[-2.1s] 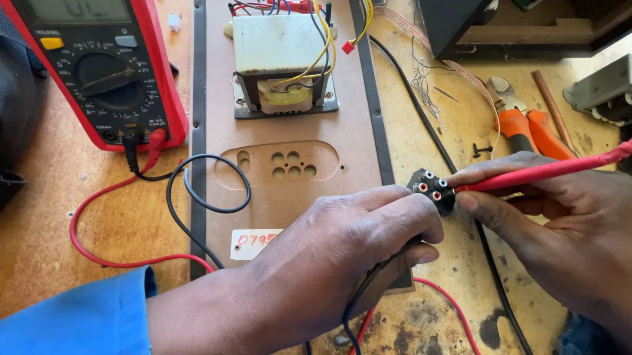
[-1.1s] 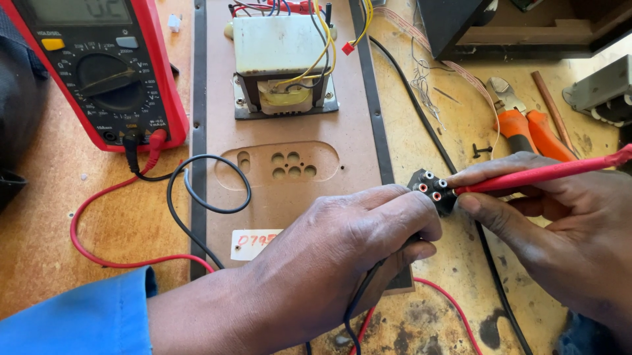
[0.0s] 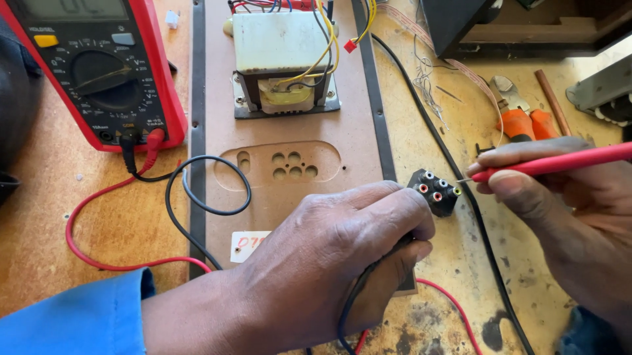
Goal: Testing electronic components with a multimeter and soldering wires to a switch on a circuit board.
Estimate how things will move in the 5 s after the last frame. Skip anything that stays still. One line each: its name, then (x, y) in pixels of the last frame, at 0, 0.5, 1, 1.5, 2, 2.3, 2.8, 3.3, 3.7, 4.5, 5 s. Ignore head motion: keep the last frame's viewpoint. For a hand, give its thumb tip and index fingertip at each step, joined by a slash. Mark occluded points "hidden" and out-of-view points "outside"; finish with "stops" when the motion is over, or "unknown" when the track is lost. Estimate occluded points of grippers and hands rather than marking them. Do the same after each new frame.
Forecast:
red multimeter probe: (548, 165) (521, 169) (517, 168) (517, 167) (533, 153) (550, 162) (536, 171) (513, 179) (514, 178) (513, 174) (504, 172)
left hand: (422, 242)/(416, 243) (412, 239)/(412, 239) (423, 235)/(416, 239) (415, 246)/(408, 243) (425, 230)/(410, 241) (428, 229)/(413, 238) (423, 235)/(409, 240) (418, 236)/(412, 236) (419, 229)/(415, 233) (415, 229)/(413, 236) (420, 228)/(419, 232)
right hand: (499, 185)/(487, 161) (463, 186)/(452, 170) (463, 189)/(449, 174) (459, 190)/(449, 172) (484, 177)/(465, 158) (495, 180)/(477, 164) (481, 189)/(460, 168) (455, 199)/(443, 180) (453, 202)/(440, 182) (453, 201)/(441, 180) (446, 202)/(437, 176)

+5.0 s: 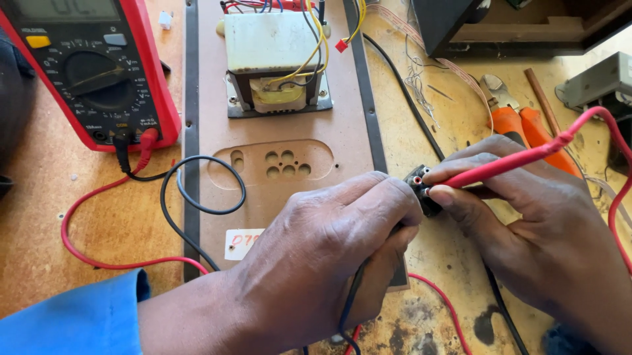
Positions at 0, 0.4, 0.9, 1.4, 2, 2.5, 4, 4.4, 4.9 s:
left hand: (408, 224)/(407, 227) (410, 225)/(408, 232) (403, 222)/(405, 229) (401, 221)/(402, 228) (403, 221)/(404, 228) (415, 228)/(407, 239) stops

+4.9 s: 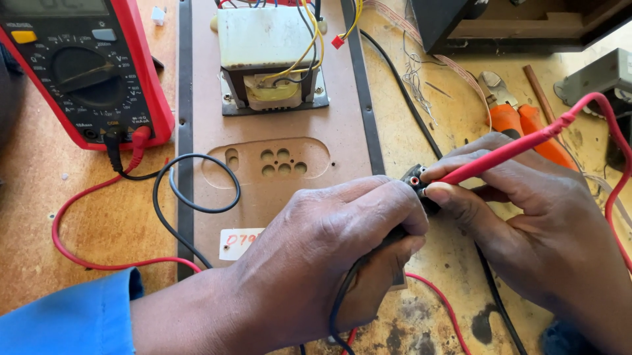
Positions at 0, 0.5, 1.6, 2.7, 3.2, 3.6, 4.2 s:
red multimeter probe: (491, 160) (494, 162) (493, 158) (502, 167) (500, 165) (502, 172) (504, 175)
black multimeter probe: (393, 235) (394, 235) (394, 236) (378, 226) stops
left hand: (404, 232)/(405, 243) (408, 230)/(407, 241) (410, 233)/(410, 240) (392, 224)/(396, 230) (395, 225)/(399, 232) stops

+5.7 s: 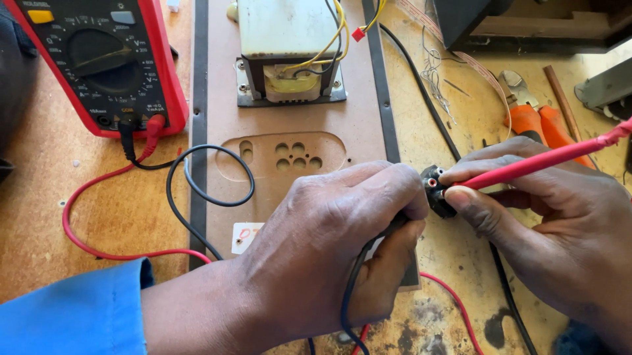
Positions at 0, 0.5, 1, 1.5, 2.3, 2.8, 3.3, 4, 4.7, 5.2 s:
red multimeter probe: (523, 167) (523, 168) (522, 168) (526, 164) (526, 159) (526, 159) (532, 160) (541, 161) (546, 179) (547, 175)
right hand: (452, 197)/(447, 173) (450, 199)/(444, 174) (449, 197)/(444, 174) (454, 198)/(449, 172) (463, 182)/(448, 165) (468, 184)/(456, 161) (466, 182)/(456, 164) (486, 178)/(471, 157) (493, 186)/(482, 154) (488, 186)/(481, 166)

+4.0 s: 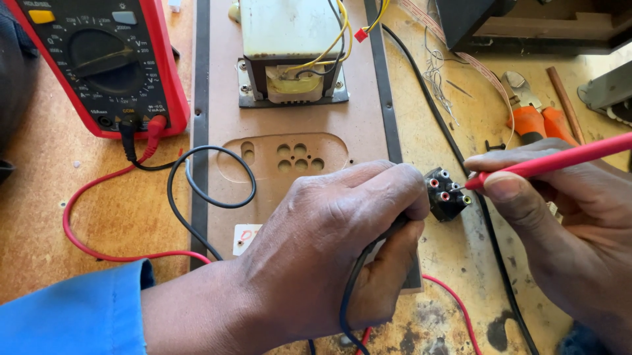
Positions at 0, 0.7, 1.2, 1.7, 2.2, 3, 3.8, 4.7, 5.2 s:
red multimeter probe: (546, 164) (551, 181) (551, 178) (550, 180) (549, 183) (544, 187) (546, 185) stops
right hand: (491, 180)/(474, 159) (497, 189)/(486, 156) (492, 188)/(484, 168) (493, 191)/(483, 170) (491, 193)/(476, 177) (478, 197)/(466, 173) (481, 195)/(467, 174) stops

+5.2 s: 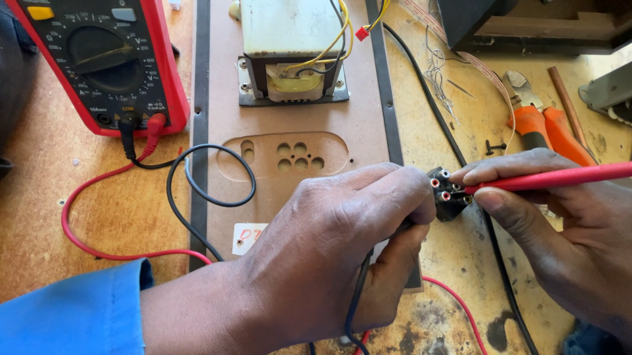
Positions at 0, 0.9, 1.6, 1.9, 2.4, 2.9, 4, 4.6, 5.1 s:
red multimeter probe: (548, 179) (548, 179) (547, 179) (547, 179) (546, 179) (546, 178) (545, 178) (547, 177) (543, 204)
black multimeter probe: (402, 226) (412, 242) (412, 241) (412, 242) (404, 229) stops
left hand: (406, 225)/(407, 235) (421, 232)/(418, 247) (420, 235)/(416, 247) (422, 233)/(416, 249) (410, 223)/(406, 237) (413, 221)/(408, 235) (410, 223)/(405, 237) (410, 223)/(405, 237) (414, 219)/(407, 233)
right hand: (482, 190)/(467, 170) (482, 190)/(469, 171) (482, 188)/(467, 170) (479, 188)/(466, 170) (479, 191)/(466, 171) (479, 187)/(467, 172) (479, 189)/(464, 170) (481, 188)/(464, 171) (475, 218)/(460, 191)

